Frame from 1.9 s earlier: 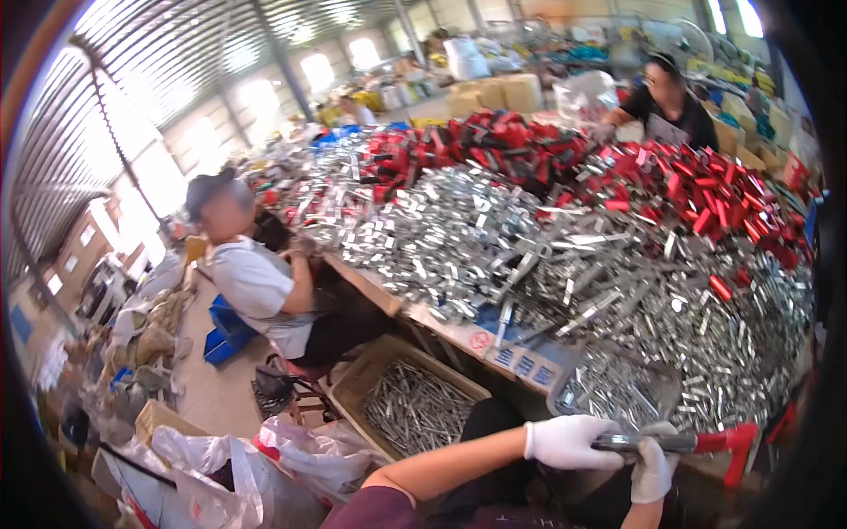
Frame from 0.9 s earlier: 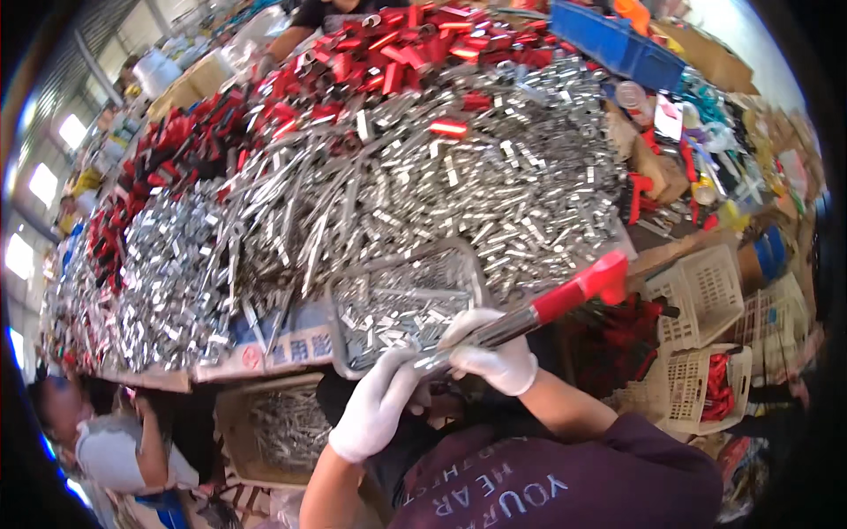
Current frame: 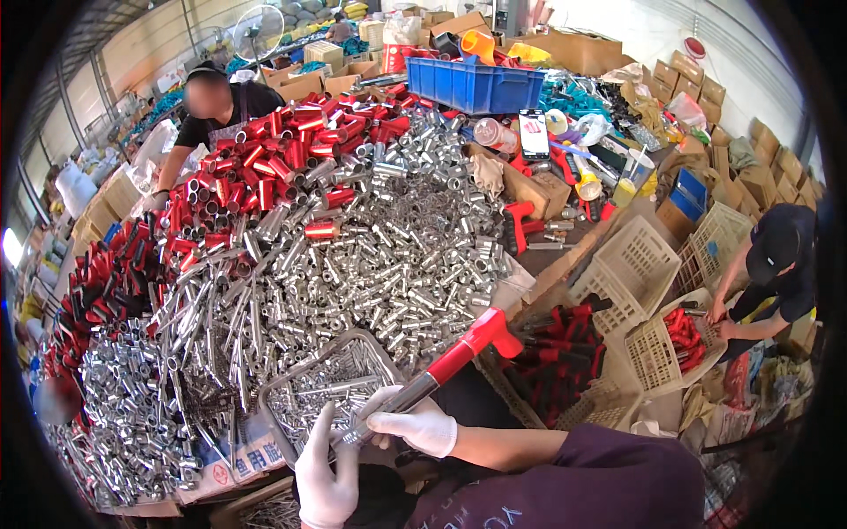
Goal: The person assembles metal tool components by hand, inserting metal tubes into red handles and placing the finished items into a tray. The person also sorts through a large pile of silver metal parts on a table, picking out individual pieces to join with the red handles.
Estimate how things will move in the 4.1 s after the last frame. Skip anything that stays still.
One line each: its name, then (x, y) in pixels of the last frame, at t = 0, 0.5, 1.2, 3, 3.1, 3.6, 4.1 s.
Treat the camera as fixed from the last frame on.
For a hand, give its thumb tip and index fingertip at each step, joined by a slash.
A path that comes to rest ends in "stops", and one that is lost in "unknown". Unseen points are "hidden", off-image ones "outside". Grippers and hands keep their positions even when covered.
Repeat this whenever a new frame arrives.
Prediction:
metal tube tool with red handle: (431, 377) (432, 371) (430, 372) (409, 458) (404, 460) hidden hidden
left hand: (361, 457)/(334, 414) (354, 452)/(323, 407) (412, 459)/(398, 459) (361, 458)/(359, 452) (361, 457)/(359, 451) (451, 451)/(431, 434) (463, 445)/(450, 442)
right hand: (370, 418)/(361, 417) (370, 414)/(365, 412) (374, 448)/(377, 439) (437, 458)/(433, 444) (431, 461)/(428, 447) (408, 418)/(413, 411) (395, 463)/(399, 463)

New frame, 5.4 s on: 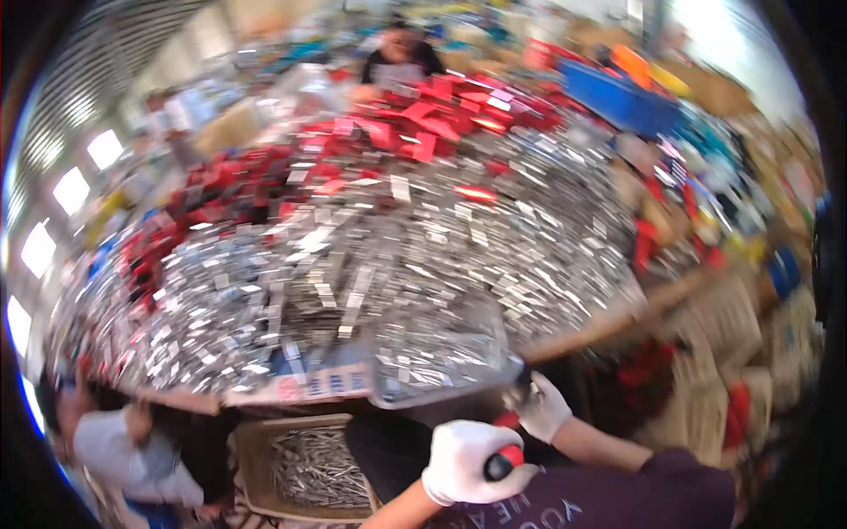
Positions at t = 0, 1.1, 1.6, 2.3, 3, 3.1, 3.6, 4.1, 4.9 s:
left hand: (526, 469)/(518, 448) (357, 334)/(357, 325) (289, 354)/(287, 358) (293, 356)/(292, 363) (291, 360)/(286, 364) (293, 357)/(290, 364) (292, 357)/(289, 364) (294, 357)/(292, 365) (293, 359)/(295, 368)
right hand: (533, 373)/(526, 382) (646, 293)/(651, 296) (658, 203)/(676, 191) (660, 199)/(684, 189) (657, 202)/(680, 187) (658, 201)/(684, 185) (656, 201)/(677, 188) (663, 193)/(684, 181) (660, 185)/(679, 173)

